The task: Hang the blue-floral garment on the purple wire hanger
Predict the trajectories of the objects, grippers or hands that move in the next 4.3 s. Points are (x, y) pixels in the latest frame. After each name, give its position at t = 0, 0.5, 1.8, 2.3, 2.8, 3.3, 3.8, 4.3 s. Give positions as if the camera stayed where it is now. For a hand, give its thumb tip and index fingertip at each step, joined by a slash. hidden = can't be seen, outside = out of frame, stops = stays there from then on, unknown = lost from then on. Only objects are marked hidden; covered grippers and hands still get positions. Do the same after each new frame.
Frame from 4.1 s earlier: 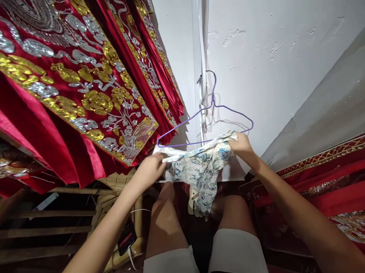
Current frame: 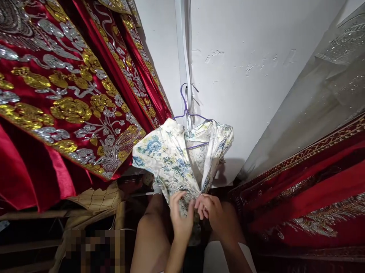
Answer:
white blue-floral garment: (181, 163) (179, 164) (200, 172) (199, 207) (193, 183) (184, 176) (189, 162) (185, 165)
left hand: (187, 200)/(183, 196) (194, 196)/(195, 202) (176, 164)/(176, 170) (194, 177)/(198, 178) (165, 187)/(163, 194) (156, 140)/(160, 131) unknown
right hand: (199, 197)/(198, 212) (198, 135)/(196, 143) (199, 198)/(203, 216) (198, 201)/(192, 197) (203, 142)/(205, 145) (211, 150)/(206, 147) (232, 128)/(229, 134) (241, 136)/(221, 138)

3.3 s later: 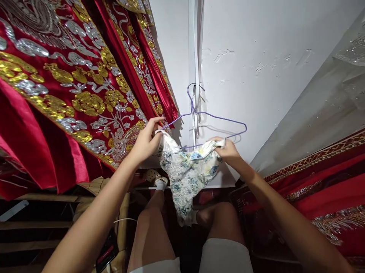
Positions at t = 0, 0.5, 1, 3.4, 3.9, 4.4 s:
white blue-floral garment: (187, 173) (193, 159) (189, 162) (186, 168) (190, 158) (205, 157)
right hand: (215, 150)/(211, 146) (239, 128)/(234, 134) (247, 137)/(227, 138) (205, 211)/(208, 229) (194, 196)/(195, 211) (207, 196)/(210, 211)

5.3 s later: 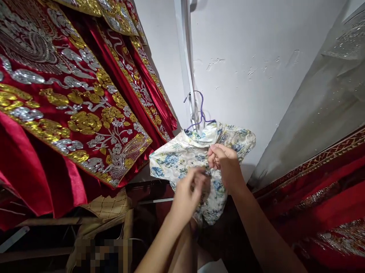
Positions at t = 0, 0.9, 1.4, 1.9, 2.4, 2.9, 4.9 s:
white blue-floral garment: (198, 161) (201, 166) (219, 197) (227, 212) (191, 188) (199, 180) (162, 221)
purple wire hanger: (201, 124) (201, 124) (201, 124) (201, 124) (201, 124) (208, 136) hidden
left hand: (203, 179)/(207, 175) (157, 172)/(161, 165) (236, 221)/(238, 225) (215, 206)/(213, 215) (146, 184)/(146, 190) (155, 159)/(161, 149) unknown
right hand: (209, 146)/(207, 157) (207, 203)/(212, 219) unknown

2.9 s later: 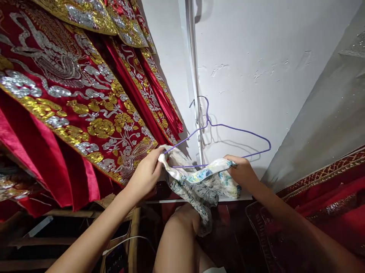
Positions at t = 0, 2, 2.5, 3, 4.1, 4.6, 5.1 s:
white blue-floral garment: (202, 184) (164, 221) (195, 187) (190, 182) (209, 169) (201, 173) (196, 164)
purple wire hanger: (212, 140) hidden hidden (192, 139) stops
right hand: (228, 168)/(226, 170) (183, 259)/(177, 229) (213, 219)/(209, 227) (206, 208)/(205, 226) (210, 152)/(211, 157) (204, 152)/(202, 159) (207, 183)/(208, 193)

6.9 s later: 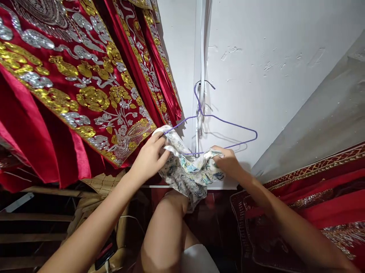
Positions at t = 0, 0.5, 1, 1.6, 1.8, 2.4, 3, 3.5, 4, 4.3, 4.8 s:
white blue-floral garment: (191, 173) (207, 157) (207, 167) (157, 222) (154, 218) (204, 156) (192, 158) (192, 157) (201, 155) (200, 152) (207, 149)
purple wire hanger: (202, 127) (202, 127) (196, 119) (134, 175) (143, 171) (226, 110) (204, 119) stops
left hand: (169, 146)/(167, 148) (159, 124)/(162, 122) (161, 130)/(160, 122) (145, 125)/(165, 142) (168, 123)/(180, 142) (163, 152)/(180, 155) (180, 179)/(179, 171) (166, 181)/(158, 177) (198, 191)/(197, 195) (197, 193)/(199, 197) (201, 148)/(202, 140)
right hand: (215, 156)/(210, 157) (242, 134)/(241, 136) unknown

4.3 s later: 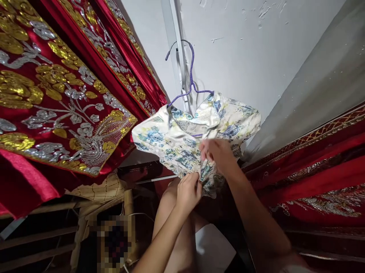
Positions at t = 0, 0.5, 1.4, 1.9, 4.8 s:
white blue-floral garment: (194, 140) (200, 136) (206, 145) (204, 191) (115, 214)
left hand: (197, 182)/(200, 186) (192, 135)/(192, 125) (162, 148)/(164, 145) (204, 163)/(207, 156) unknown
right hand: (200, 144)/(200, 153) (204, 129)/(202, 141) (209, 180)/(212, 193) (210, 158)/(191, 179) (200, 249)/(184, 200)

